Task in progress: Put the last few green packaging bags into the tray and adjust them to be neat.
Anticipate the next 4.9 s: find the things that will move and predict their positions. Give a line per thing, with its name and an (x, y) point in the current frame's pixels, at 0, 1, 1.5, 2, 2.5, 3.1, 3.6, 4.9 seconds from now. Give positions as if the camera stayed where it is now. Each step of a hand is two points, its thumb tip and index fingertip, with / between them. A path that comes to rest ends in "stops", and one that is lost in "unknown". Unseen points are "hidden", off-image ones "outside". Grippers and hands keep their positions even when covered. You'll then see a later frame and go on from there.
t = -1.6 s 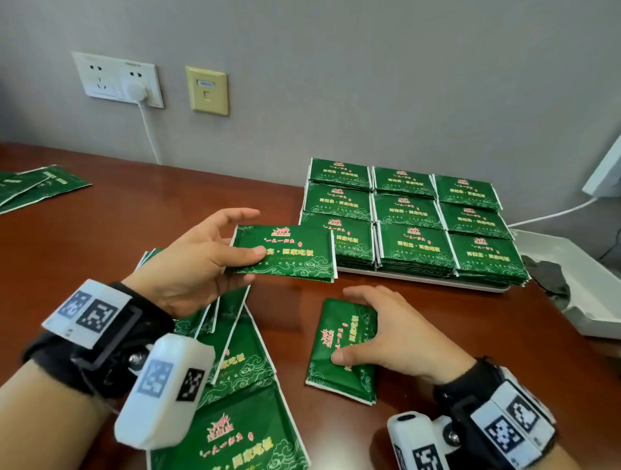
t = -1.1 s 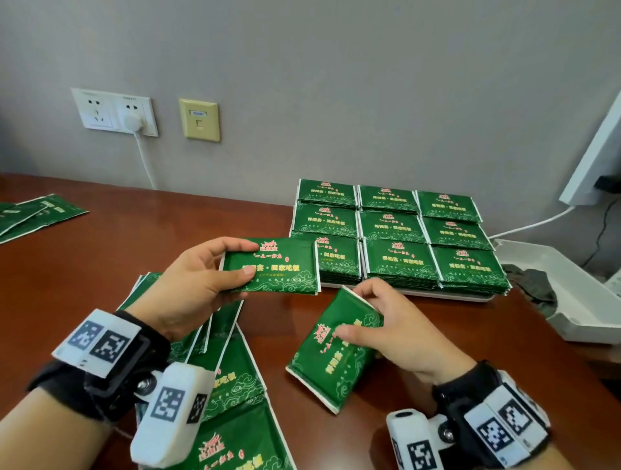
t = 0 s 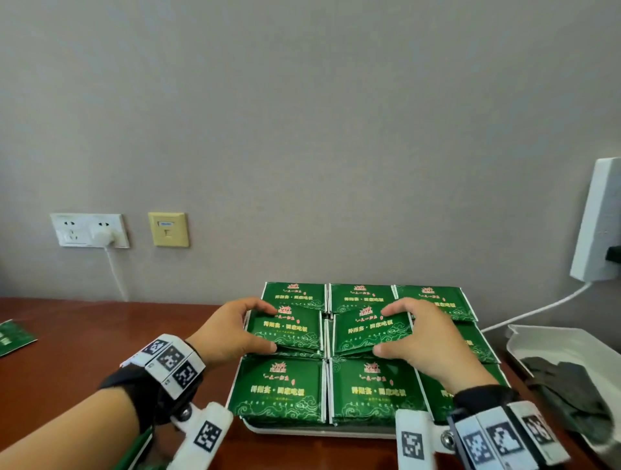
green packaging bag: (372, 329) (365, 336) (363, 335) stops
left hand: (271, 354)/(274, 317) (302, 348)/(285, 319) (296, 346)/(283, 322) (292, 366)/(285, 345) outside/(61, 469) outside/(41, 460) outside outside
right hand: (371, 351)/(379, 313) (366, 356)/(381, 326) (363, 354)/(377, 331) (335, 348)/(348, 326) outside outside/(126, 453) outside/(100, 458) outside

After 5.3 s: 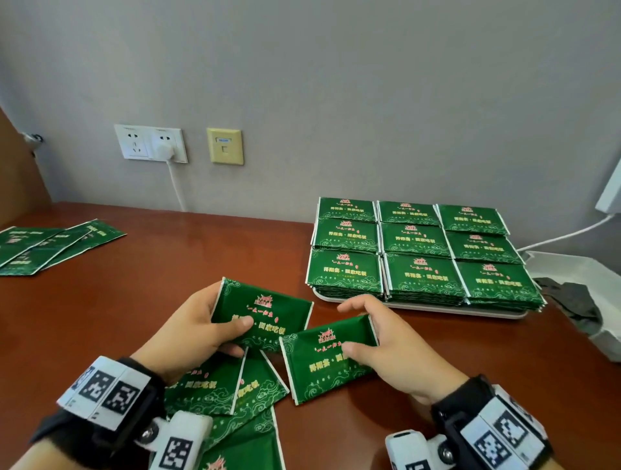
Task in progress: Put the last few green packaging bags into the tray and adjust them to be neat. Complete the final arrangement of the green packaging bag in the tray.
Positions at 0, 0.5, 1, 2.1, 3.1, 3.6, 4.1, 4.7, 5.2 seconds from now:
green packaging bag: (262, 315) (343, 227) (414, 230) (465, 237) (492, 250) (490, 246) (491, 246) (492, 245) (485, 244)
green packaging bag: (329, 358) (420, 265) (516, 275) (498, 283) (500, 285) (498, 280) stops
left hand: (249, 322)/(251, 306) (326, 227)/(350, 213) (405, 232)/(420, 211) (466, 260)/(470, 218) (490, 259)/(485, 239) (490, 249)/(481, 235) (494, 256)/(499, 239) (494, 256)/(496, 241) (471, 235)/(470, 236)
right hand: (343, 346)/(339, 313) (441, 270)/(438, 260) (541, 269)/(540, 261) (487, 301)/(511, 264) (489, 301)/(509, 274) (493, 296)/(510, 272) (493, 298)/(509, 278) (497, 298)/(512, 271) (510, 275)/(518, 262)

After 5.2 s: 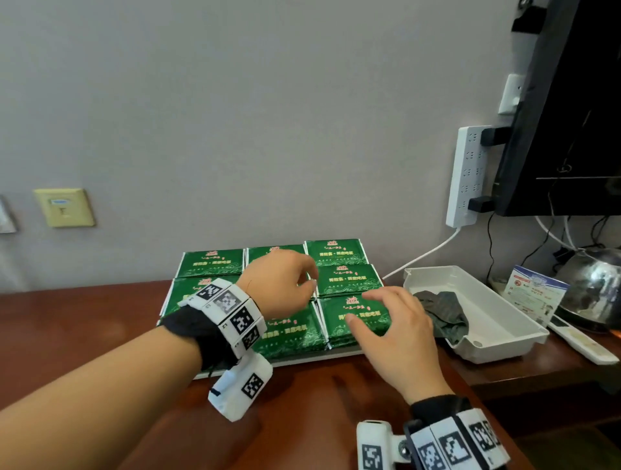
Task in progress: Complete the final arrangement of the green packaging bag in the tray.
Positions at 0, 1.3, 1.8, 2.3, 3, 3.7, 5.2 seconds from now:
green packaging bag: hidden outside (51, 436) (48, 436) (57, 431) (209, 246) (221, 265)
green packaging bag: hidden outside (86, 463) (124, 433) (130, 425) (279, 241) (270, 252)
left hand: (315, 279)/(319, 278) outside outside outside outside/(16, 419) (183, 241)/(187, 227) (214, 260)/(198, 248)
right hand: (348, 317)/(358, 300) outside (89, 427)/(107, 414) (126, 372)/(128, 398) (136, 394)/(149, 374) (278, 238)/(284, 220) (251, 256)/(259, 238)

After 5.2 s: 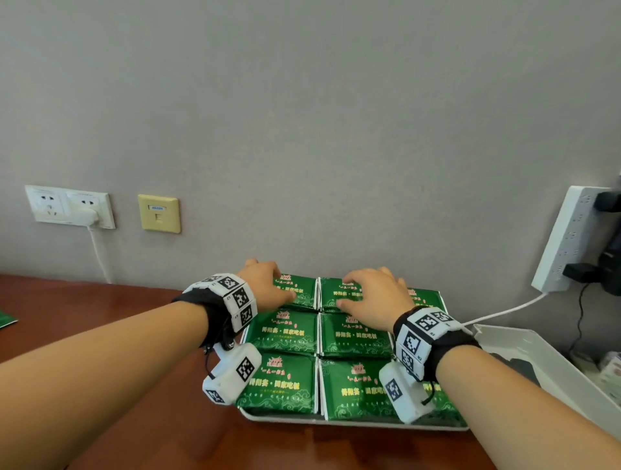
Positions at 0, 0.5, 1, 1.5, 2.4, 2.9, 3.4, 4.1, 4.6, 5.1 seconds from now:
green packaging bag: outside outside outside outside outside outside outside outside outside (151, 417)
green packaging bag: outside outside outside outside outside (101, 467) outside outside stops
left hand: (296, 295)/(278, 276) (227, 382)/(226, 371) outside outside outside outside outside outside/(240, 467) outside (126, 417)/(127, 407)
right hand: (334, 298)/(340, 277) outside outside outside outside outside outside outside/(293, 432) outside (392, 424)/(405, 408)

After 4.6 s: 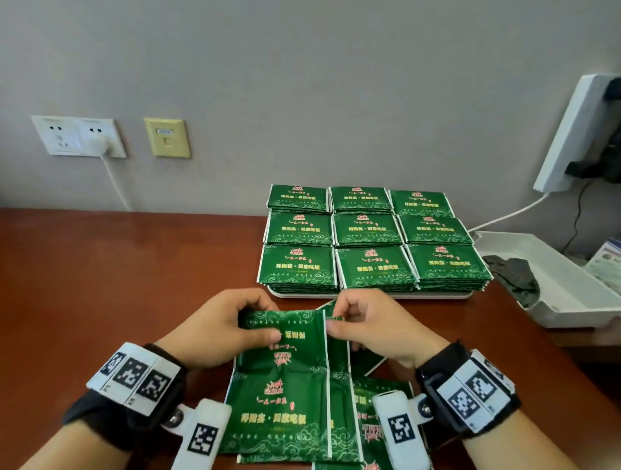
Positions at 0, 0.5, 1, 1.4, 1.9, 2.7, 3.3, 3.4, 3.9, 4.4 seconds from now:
green packaging bag: (278, 383) (196, 301) (236, 369) (236, 381) (238, 393) (248, 341) (259, 273) (260, 248) (300, 224) (304, 231)
green packaging bag: (340, 388) (369, 321) (321, 337) (306, 379) (306, 389) (321, 308) (358, 207) (367, 201) (372, 223) (366, 227)
left hand: (282, 336)/(274, 323) (180, 278)/(181, 264) (236, 360)/(229, 333) (261, 364)/(280, 318) (258, 375)/(242, 339) (241, 285)/(247, 293) (253, 288)/(249, 262) (250, 257)/(254, 239) (297, 226)/(294, 208) (311, 233)/(306, 216)
right hand: (322, 326)/(336, 326) (404, 266)/(415, 253) (354, 338)/(348, 330) (310, 375)/(295, 330) (291, 408)/(282, 373) (323, 276)/(330, 274) (370, 219)/(374, 184) (376, 208)/(383, 177) (368, 230)/(376, 200) (360, 242)/(369, 218)

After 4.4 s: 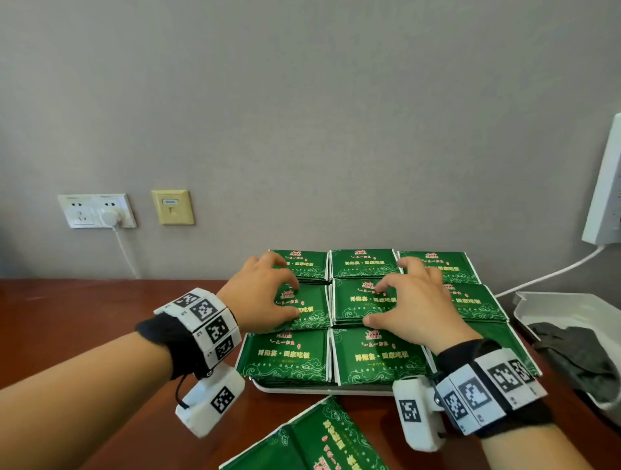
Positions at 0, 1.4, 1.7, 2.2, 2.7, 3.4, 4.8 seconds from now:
green packaging bag: (312, 446) (312, 446) (312, 446) (312, 446) outside outside outside
left hand: (301, 309)/(298, 287) (309, 314)/(318, 287) (312, 314)/(320, 289) (313, 304)/(314, 288) outside/(271, 452) outside (205, 425)/(218, 407)
right hand: (360, 320)/(372, 288) (359, 313)/(358, 288) (362, 314)/(354, 287) (346, 304)/(344, 281) outside outside outside/(356, 469)

